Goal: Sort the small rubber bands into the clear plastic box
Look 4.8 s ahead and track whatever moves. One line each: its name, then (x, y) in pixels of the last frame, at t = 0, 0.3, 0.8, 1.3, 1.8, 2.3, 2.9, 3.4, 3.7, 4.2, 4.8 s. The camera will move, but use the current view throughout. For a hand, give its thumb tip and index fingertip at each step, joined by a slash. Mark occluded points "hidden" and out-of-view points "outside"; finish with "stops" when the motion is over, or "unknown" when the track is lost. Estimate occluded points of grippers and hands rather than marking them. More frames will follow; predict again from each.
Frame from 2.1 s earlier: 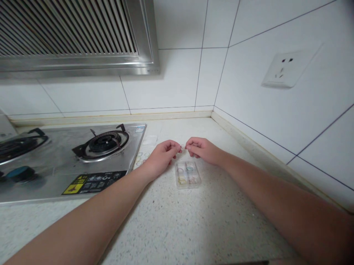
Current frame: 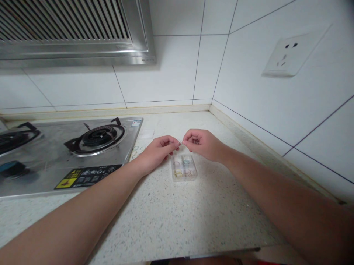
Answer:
red rubber band: (181, 143) (181, 143) (180, 143) (181, 143) (181, 143) (181, 144) (181, 144) (181, 143) (181, 144) (187, 168) (188, 173)
right hand: (183, 145)/(185, 146) (182, 145)/(185, 146) (181, 146)/(185, 146) (182, 144)/(184, 146) (182, 144)/(183, 147) (182, 144)/(183, 147) (181, 145)/(184, 147) (181, 146)/(185, 145) (182, 146)/(186, 146) (189, 168)/(192, 166) (185, 153)/(189, 156)

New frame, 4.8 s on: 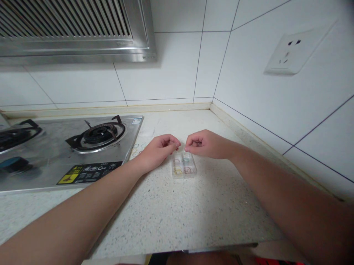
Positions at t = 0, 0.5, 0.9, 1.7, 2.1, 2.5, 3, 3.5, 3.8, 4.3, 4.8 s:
light pink rubber band: hidden (151, 149) (151, 149) (151, 148) (151, 149) (150, 146) (179, 152) (179, 143) stops
left hand: (180, 144)/(180, 147) (143, 131)/(142, 133) (150, 148)/(149, 148) (148, 149)/(149, 148) (147, 149)/(145, 149) (150, 146)/(148, 146) (176, 155)/(177, 155) (177, 145)/(176, 147) (178, 143)/(178, 144) stops
right hand: (185, 151)/(189, 154) (189, 146)/(191, 148) (189, 146)/(192, 148) (189, 148)/(192, 150) (189, 149)/(192, 151) (189, 149)/(192, 151) (183, 151)/(182, 151) (180, 145)/(181, 147) (180, 143)/(181, 146) (180, 142)/(183, 144) (179, 144)/(185, 144)

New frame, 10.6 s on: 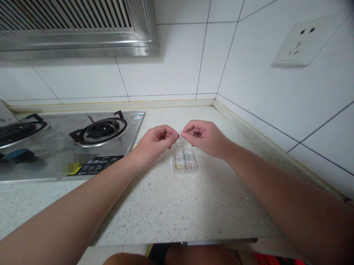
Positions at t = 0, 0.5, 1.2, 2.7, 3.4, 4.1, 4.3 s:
light pink rubber band: (180, 134) (180, 134) (187, 133) (181, 131) (181, 130) (187, 129) (184, 128)
right hand: (180, 138)/(184, 137) (180, 139)/(187, 137) (181, 134)/(183, 135) (181, 132)/(184, 133) (181, 132)/(187, 133) (185, 129)/(182, 131) (183, 129)/(183, 131)

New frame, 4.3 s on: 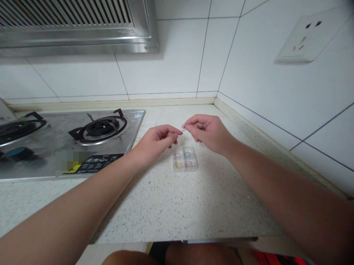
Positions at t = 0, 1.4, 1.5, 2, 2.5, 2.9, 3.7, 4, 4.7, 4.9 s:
light pink rubber band: (185, 126) (187, 130) (187, 130) (184, 129) (184, 132) (181, 133) (178, 151) (179, 152) (178, 156) (178, 156)
left hand: (178, 135)/(183, 136) (178, 137)/(183, 139) (178, 137)/(183, 139) (179, 137)/(183, 140) (179, 138)/(182, 141) (181, 136)/(182, 135) (169, 131)/(171, 131) (169, 132)/(172, 132) (155, 124)/(158, 124) (152, 122)/(153, 123)
right hand: (184, 127)/(183, 129) (183, 129)/(181, 131) (184, 129)/(181, 130) (182, 131)/(186, 131) (182, 133)/(187, 132) (181, 133)/(184, 132) (179, 149)/(180, 149) (181, 149)/(181, 149) (184, 145)/(183, 146) (186, 143)/(185, 144)

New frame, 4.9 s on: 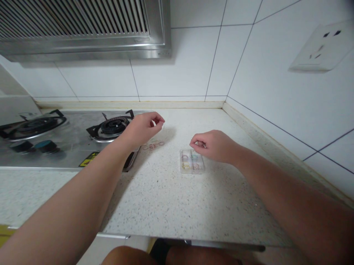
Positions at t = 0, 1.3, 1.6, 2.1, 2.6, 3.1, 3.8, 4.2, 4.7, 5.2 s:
pink rubber band: (161, 144) (177, 142) (183, 142) (187, 139) (188, 136) (189, 135) (189, 136) stops
left hand: (162, 124)/(163, 125) (177, 142)/(177, 143) (183, 141)/(183, 143) (185, 140)/(185, 142) (187, 139)/(186, 141) stops
right hand: (194, 146)/(192, 147) (192, 146)/(191, 146) (189, 146)/(191, 146) (190, 141)/(191, 141) (190, 138)/(191, 139) (190, 138)/(191, 139) (191, 137)/(192, 138) (189, 142)/(191, 144) (193, 133)/(192, 144) (191, 134)/(190, 143)

